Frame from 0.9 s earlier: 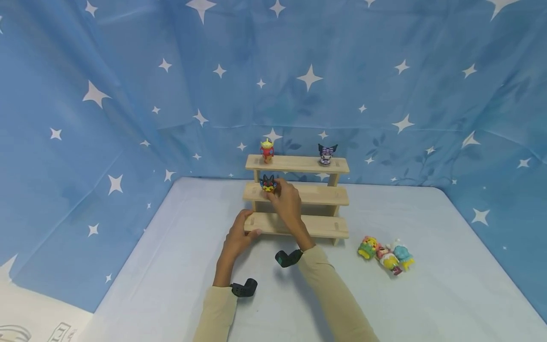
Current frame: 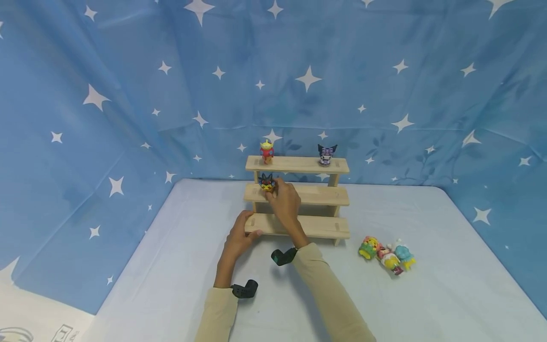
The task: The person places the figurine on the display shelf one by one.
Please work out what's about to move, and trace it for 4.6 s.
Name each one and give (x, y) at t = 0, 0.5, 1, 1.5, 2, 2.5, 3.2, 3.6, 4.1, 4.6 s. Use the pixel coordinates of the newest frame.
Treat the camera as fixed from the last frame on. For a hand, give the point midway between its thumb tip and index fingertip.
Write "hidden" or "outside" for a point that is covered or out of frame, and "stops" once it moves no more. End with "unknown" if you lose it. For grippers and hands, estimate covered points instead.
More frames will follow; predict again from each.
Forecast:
right hand: (272, 186) (272, 185) (272, 186) (273, 186) (273, 186) (277, 189) (290, 194) (299, 195) (331, 191) (353, 205)

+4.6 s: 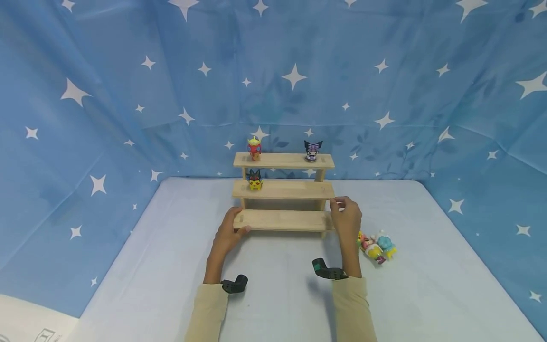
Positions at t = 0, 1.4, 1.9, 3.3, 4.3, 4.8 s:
green figurine with pink hood: (361, 238) (354, 238) (352, 235) (347, 220) (351, 202) (337, 192)
right hand: (339, 200) (359, 237) (355, 239) (348, 221) (353, 202) (339, 192)

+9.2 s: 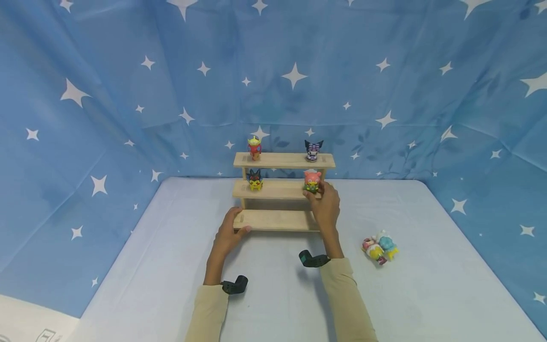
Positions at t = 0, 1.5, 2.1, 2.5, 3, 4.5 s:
figurine with white hood and blue cape: (387, 245) (387, 245) (387, 245) (387, 245) hidden (368, 215)
right hand: (316, 187) (315, 186) (331, 189) (352, 201) (384, 227) (376, 205)

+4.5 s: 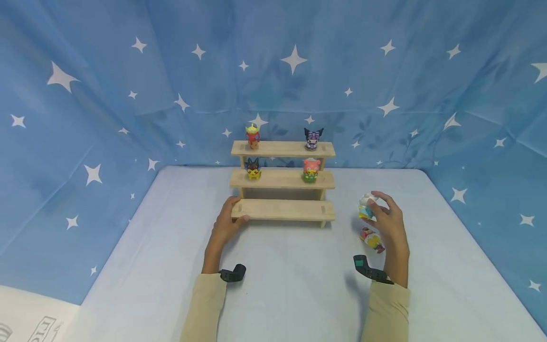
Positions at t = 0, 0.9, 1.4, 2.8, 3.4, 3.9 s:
figurine with white hood and blue cape: (368, 206) (360, 208) (351, 207) (325, 201) (304, 200) (287, 200)
right hand: (376, 195) (359, 201) (358, 201) (329, 200) (306, 201) (289, 203)

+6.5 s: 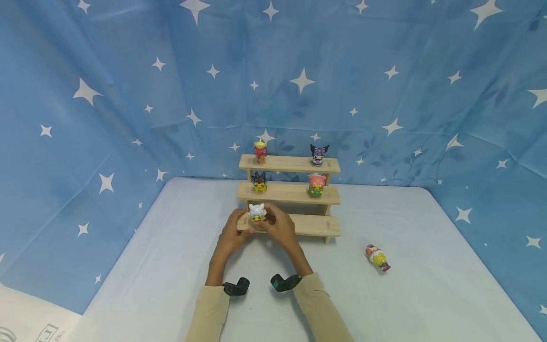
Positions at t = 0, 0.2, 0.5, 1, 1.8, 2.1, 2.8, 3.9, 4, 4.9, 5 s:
right hand: (260, 215) (261, 215) (262, 215) (264, 215) (264, 216) (264, 216) (264, 216) (278, 221) (281, 221) (338, 224) (349, 225)

